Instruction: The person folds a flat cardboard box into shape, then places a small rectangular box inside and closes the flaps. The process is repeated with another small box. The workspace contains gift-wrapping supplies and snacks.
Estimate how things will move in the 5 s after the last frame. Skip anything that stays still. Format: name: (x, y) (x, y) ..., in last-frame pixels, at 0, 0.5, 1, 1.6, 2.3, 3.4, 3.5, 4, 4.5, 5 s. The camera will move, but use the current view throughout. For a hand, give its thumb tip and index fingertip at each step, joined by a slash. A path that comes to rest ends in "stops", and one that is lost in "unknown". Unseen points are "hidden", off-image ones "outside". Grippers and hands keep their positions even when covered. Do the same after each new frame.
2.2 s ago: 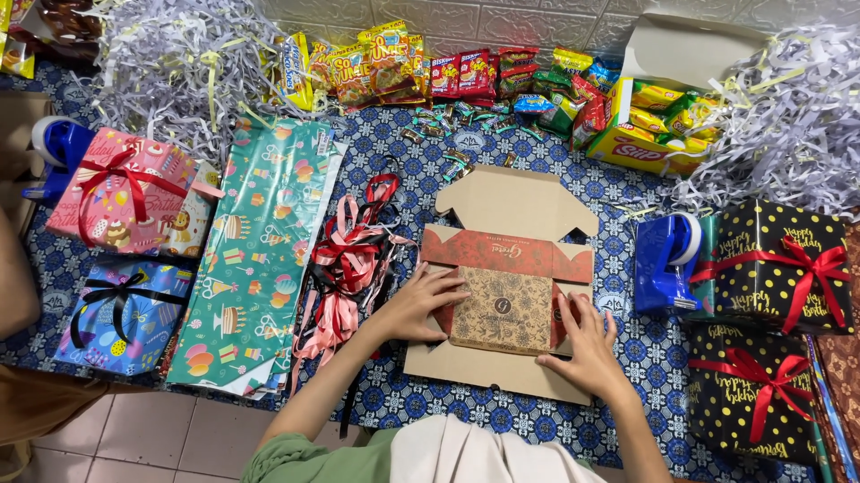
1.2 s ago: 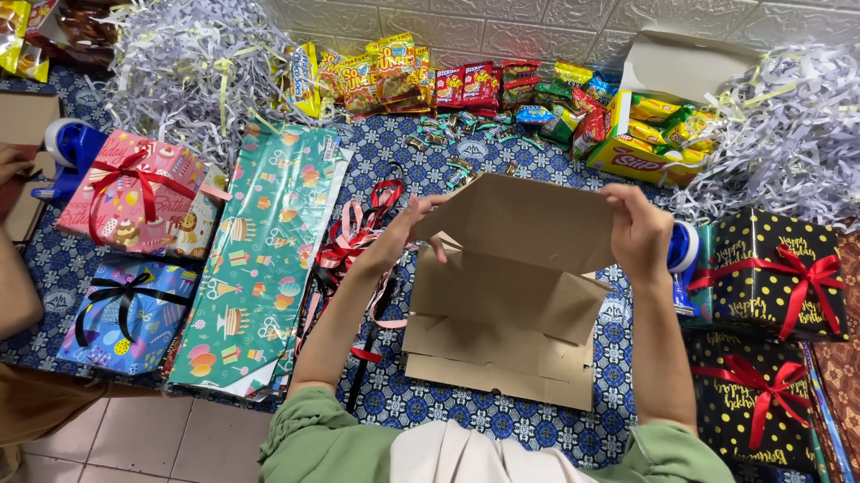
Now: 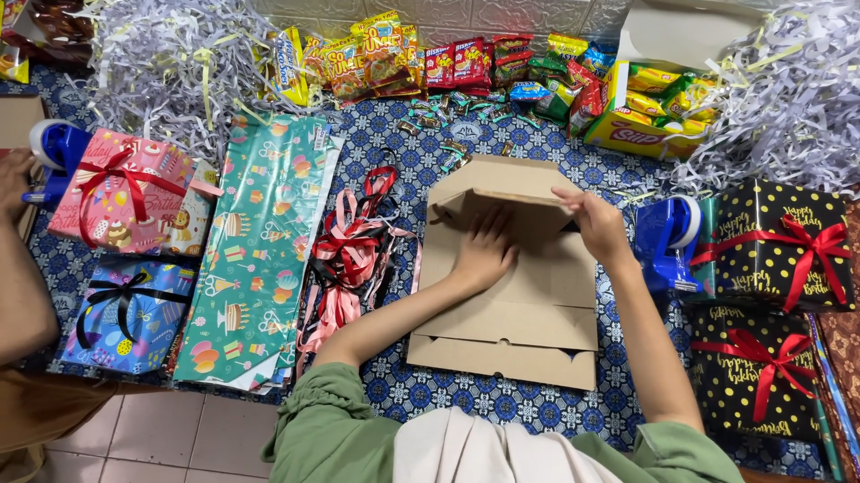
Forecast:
left hand: (520, 247)/(510, 227) (515, 257)/(504, 246) (423, 209)/(428, 177) (508, 243)/(511, 208) (513, 238)/(512, 209) (487, 243)/(485, 208) (487, 240)/(483, 208) (487, 241)/(482, 208) (559, 236)/(544, 205) (484, 228)/(479, 195)
right hand: (570, 200)/(566, 209) (565, 251)/(555, 241) (555, 265)/(549, 250) (539, 251)/(532, 248) (517, 227)/(524, 201) (479, 223)/(482, 200) (485, 222)/(483, 201) (564, 218)/(556, 199) (548, 225)/(553, 200) (529, 216)/(550, 202)

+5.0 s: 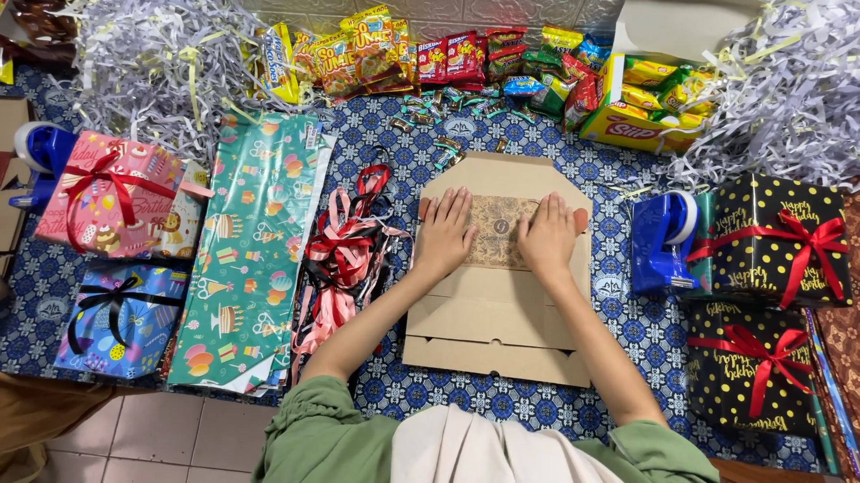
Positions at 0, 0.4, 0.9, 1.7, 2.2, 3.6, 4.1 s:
left hand: (477, 228)/(471, 195) (469, 231)/(468, 198) (461, 231)/(457, 199) (458, 237)/(490, 226) (465, 164)/(461, 112) (530, 229)/(529, 177) (531, 227)/(539, 193)
right hand: (523, 215)/(544, 200) (454, 229)/(469, 200) (520, 237)/(543, 207) (580, 258)/(596, 227) (581, 245)/(588, 221) (586, 163)/(585, 174) (567, 240)/(578, 247)

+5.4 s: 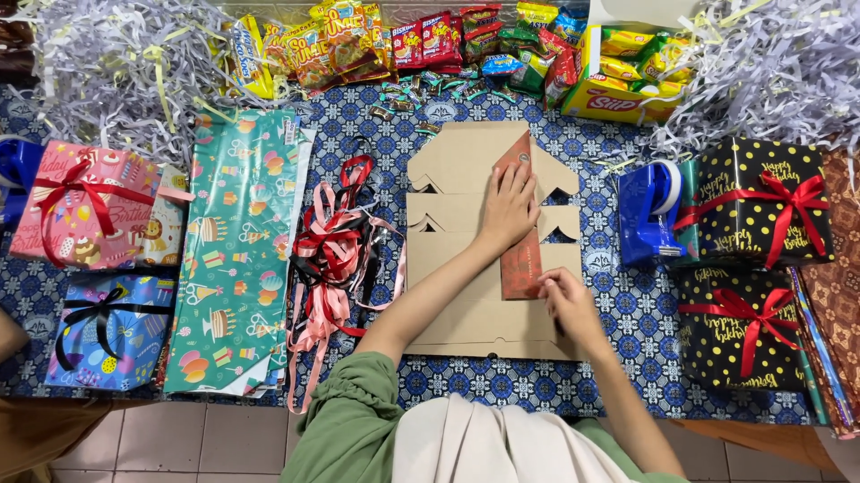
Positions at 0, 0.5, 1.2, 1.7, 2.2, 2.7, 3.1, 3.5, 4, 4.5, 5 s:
brown cardboard box blank with red printed side: (474, 241) (475, 240) (473, 242) (469, 244) (479, 245) (479, 246) (475, 248) (479, 249) (495, 247) stops
left hand: (534, 202)/(535, 176) (542, 200)/(535, 163) (478, 184)/(478, 157) (427, 199)/(412, 163) (422, 205)/(433, 181) (440, 209)/(435, 191) (443, 185)/(435, 194) (456, 226)/(448, 225) (447, 248)/(455, 226) (444, 293)/(438, 295) (442, 298)/(452, 288)
right hand: (548, 282)/(539, 280) (501, 289)/(519, 257) (435, 340)/(422, 317) (501, 252)/(510, 237) (467, 180)/(467, 170) (469, 186)/(464, 177) (457, 177)/(463, 187) (472, 215)/(460, 180) (472, 217)/(462, 182) (467, 211)/(460, 179) (466, 204)/(461, 174)

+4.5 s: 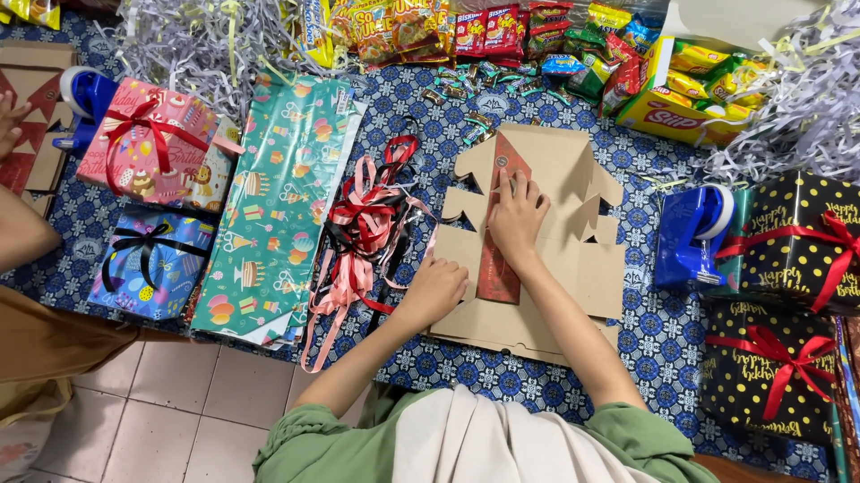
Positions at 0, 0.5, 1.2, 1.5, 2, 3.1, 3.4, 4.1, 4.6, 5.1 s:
brown cardboard box blank with red printed side: (529, 243) (532, 240) (534, 237) (532, 236) (535, 247) (495, 192) (497, 187) (501, 179) (499, 173) (498, 173)
left hand: (470, 283)/(463, 284) (469, 286)/(480, 278) (505, 301)/(497, 262) (496, 287)/(484, 249) (497, 248)/(498, 205) (487, 243)/(496, 247) (505, 234)/(505, 227) (517, 214)/(515, 216) (518, 208)/(514, 212) (516, 206)/(514, 209)
right hand: (505, 207)/(503, 173) (505, 200)/(505, 169) (478, 191)/(508, 158) (560, 229)/(576, 218) (455, 346)/(481, 298) (566, 267)/(566, 253) (562, 259)/(562, 257) (572, 228)/(576, 226) (558, 223)/(566, 224) (555, 214)/(554, 210)

